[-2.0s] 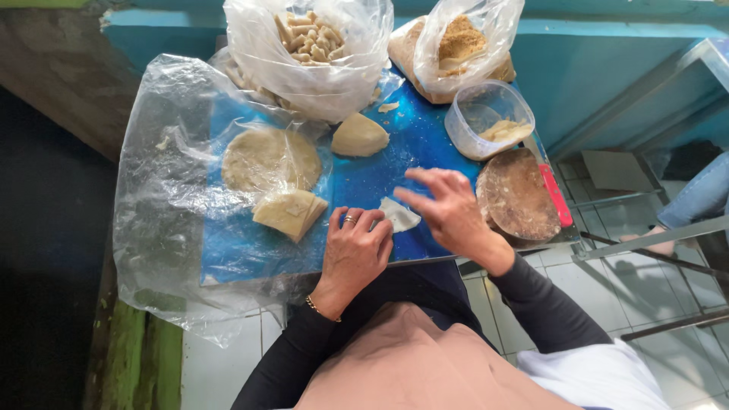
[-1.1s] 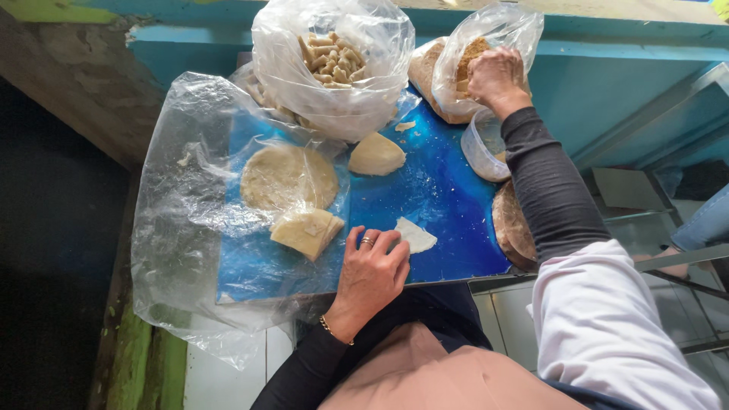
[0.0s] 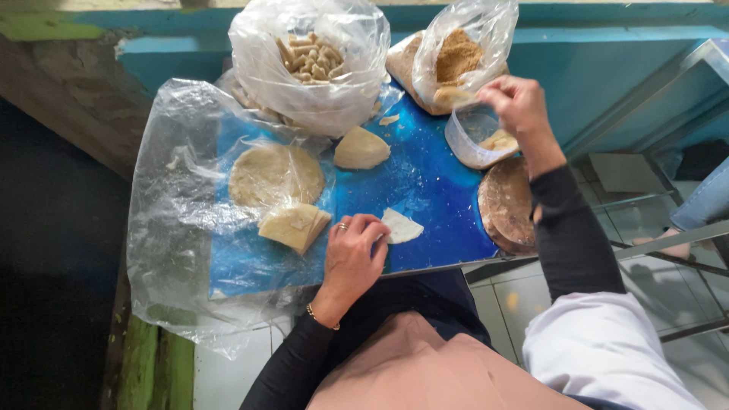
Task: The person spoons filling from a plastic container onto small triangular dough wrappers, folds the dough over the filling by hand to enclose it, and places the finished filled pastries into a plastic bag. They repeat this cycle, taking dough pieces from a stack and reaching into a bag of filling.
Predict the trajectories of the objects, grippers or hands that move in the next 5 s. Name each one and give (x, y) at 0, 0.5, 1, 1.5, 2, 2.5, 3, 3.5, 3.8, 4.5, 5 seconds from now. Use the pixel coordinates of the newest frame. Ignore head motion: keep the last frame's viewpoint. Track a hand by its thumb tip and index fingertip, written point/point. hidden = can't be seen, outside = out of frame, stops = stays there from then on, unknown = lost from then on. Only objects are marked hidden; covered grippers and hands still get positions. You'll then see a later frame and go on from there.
small pale plastic spoon: (466, 100) (407, 219) (414, 216) (477, 61) (457, 73) stops
left hand: (384, 239)/(385, 233) (379, 240)/(391, 222) (383, 249)/(390, 233) (391, 250)/(390, 234) (388, 244)/(383, 233) (387, 233)/(381, 231) (385, 231)/(380, 222) (391, 232)/(389, 218) (387, 236)/(387, 215) (389, 223)/(383, 222) (390, 228)/(387, 224)
right hand: (485, 91)/(482, 92) (423, 211)/(420, 206) (432, 206)/(431, 202) (505, 60)/(502, 62) (466, 111)/(455, 103) (420, 226)/(427, 220) (412, 224)/(418, 217) (407, 238)/(406, 223) (400, 242)/(395, 222) (393, 223)/(395, 216) (401, 226)/(397, 221)

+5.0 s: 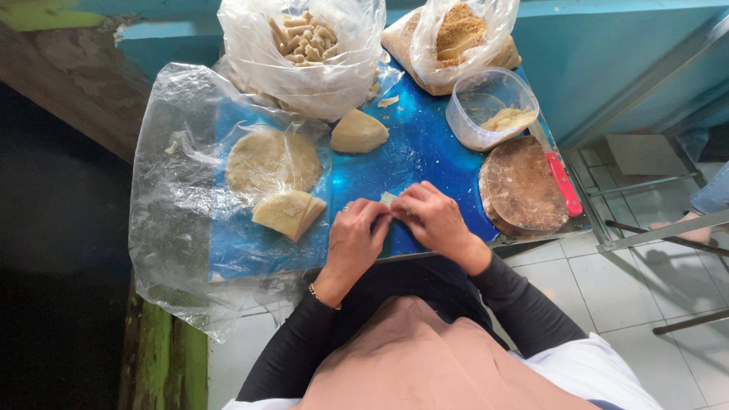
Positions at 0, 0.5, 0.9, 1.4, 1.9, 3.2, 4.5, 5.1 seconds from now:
thin triangular dough wrapper: hidden hidden hidden hidden hidden (361, 125) (403, 203) (403, 203)
left hand: (387, 217)/(384, 213) (388, 210)/(384, 209) (388, 208)/(386, 207) (382, 203)/(383, 200) (384, 191)/(379, 196) (385, 182)/(381, 176) (386, 224)/(388, 208) (384, 226)/(385, 210)
right hand: (399, 215)/(395, 209) (397, 216)/(399, 209) (400, 211)/(397, 202) (400, 203)/(396, 196) (394, 205)/(394, 192) (367, 104)/(370, 101) (508, 131)/(507, 130) (429, 197)/(398, 181)

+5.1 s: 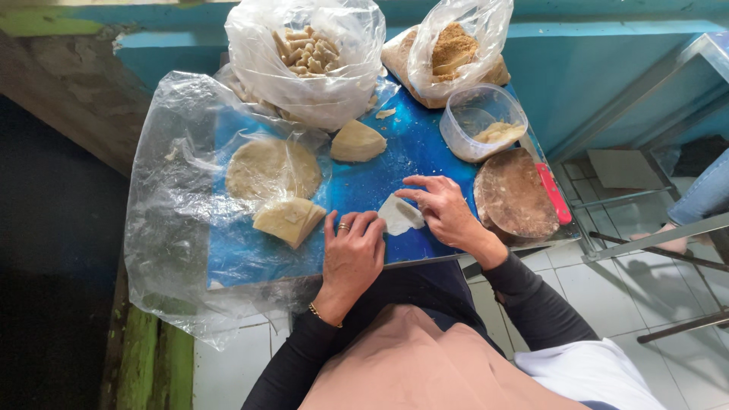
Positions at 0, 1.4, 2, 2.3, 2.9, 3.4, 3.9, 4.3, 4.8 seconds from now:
small pale plastic spoon: hidden hidden hidden hidden hidden (475, 60) (476, 64) (441, 114) (411, 214)
left hand: (381, 238)/(383, 223) (385, 236)/(383, 234) (388, 242)/(389, 225) (391, 244)/(390, 227) (392, 245)/(390, 232) (389, 242)/(388, 228) (387, 239)/(385, 230) (378, 233)/(381, 221) (387, 236)/(398, 215)
right hand: (425, 209)/(394, 194) (487, 152)/(494, 146) (428, 206)/(397, 193) (430, 208)/(416, 209) (469, 59)/(469, 60) (494, 48)/(491, 54) (498, 53)/(495, 59) (472, 109)/(469, 114) (434, 210)/(434, 207)

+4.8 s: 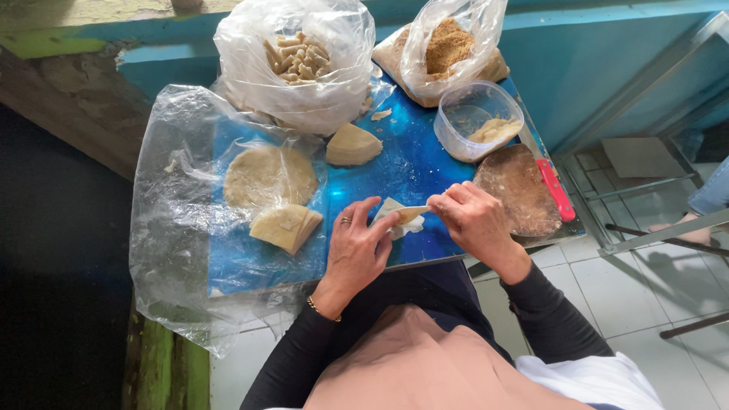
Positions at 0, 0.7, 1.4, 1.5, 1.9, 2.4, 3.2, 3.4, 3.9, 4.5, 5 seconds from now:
small pale plastic spoon: (408, 213) (438, 163) hidden hidden hidden hidden hidden hidden hidden hidden hidden
thin triangular dough wrapper: (400, 220) (400, 220) (400, 220) (400, 220) (398, 220) (396, 221) (393, 214) (394, 214) (390, 210) (391, 205) (391, 202)
left hand: (387, 235)/(396, 214) (385, 243)/(390, 224) (385, 232)/(377, 228) (385, 229)/(378, 226) (381, 225)/(374, 224) (395, 234)/(391, 224) (389, 215)/(389, 212) (388, 213)/(386, 207) (391, 220)/(388, 216) (390, 213)/(386, 211) (384, 208)/(386, 204)
right hand: (433, 208)/(433, 205) (468, 161)/(462, 162) (455, 102)/(442, 98) (429, 184)/(435, 182) (415, 224)/(423, 217) (409, 237)/(408, 222) (399, 220)/(399, 214) (401, 218)/(402, 210) (396, 211)/(397, 206) (395, 206)/(398, 202) (401, 202)/(399, 197)

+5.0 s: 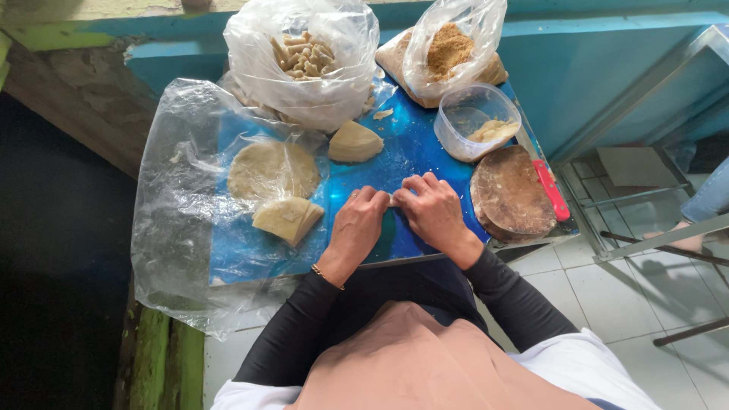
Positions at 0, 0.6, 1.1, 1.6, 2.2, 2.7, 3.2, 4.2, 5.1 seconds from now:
thin triangular dough wrapper: hidden hidden hidden (356, 139) (391, 114) (398, 213) stops
left hand: (382, 207)/(385, 203) (387, 184)/(380, 186) (388, 181)/(385, 188) (385, 182)/(381, 177) (368, 189)/(364, 156) (390, 242)/(393, 228) (392, 241)/(393, 227) (395, 245)/(395, 233) (395, 235)/(394, 224)
right hand: (400, 202)/(397, 196) (393, 195)/(391, 178) (348, 28)/(348, 12) (369, 136)/(369, 131) (406, 115)/(407, 115) (422, 207)/(415, 188) (499, 145)/(496, 137) (427, 209)/(401, 194) (421, 203)/(396, 195)

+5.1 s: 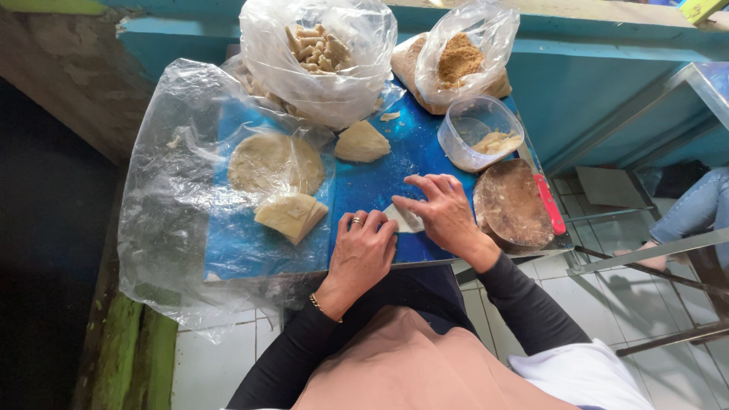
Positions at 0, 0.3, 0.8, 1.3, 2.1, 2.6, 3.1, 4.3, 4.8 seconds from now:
small pale plastic spoon: hidden hidden hidden hidden hidden hidden (475, 72) (407, 222) (460, 121)
left hand: (393, 239)/(393, 228) (393, 239)/(393, 228) (394, 245)/(395, 231) (397, 250)/(396, 240) (395, 255)/(395, 240) (396, 252)/(396, 239) (397, 248)/(395, 239) (390, 244)/(398, 226) (385, 242)/(386, 228)
right hand: (419, 208)/(396, 199) (433, 222)/(410, 217) (462, 82)/(475, 71) (498, 142)/(505, 132) (456, 70)/(464, 74) (464, 59)/(461, 67) (492, 67)/(491, 71) (442, 229)/(429, 215) (492, 136)/(484, 129)

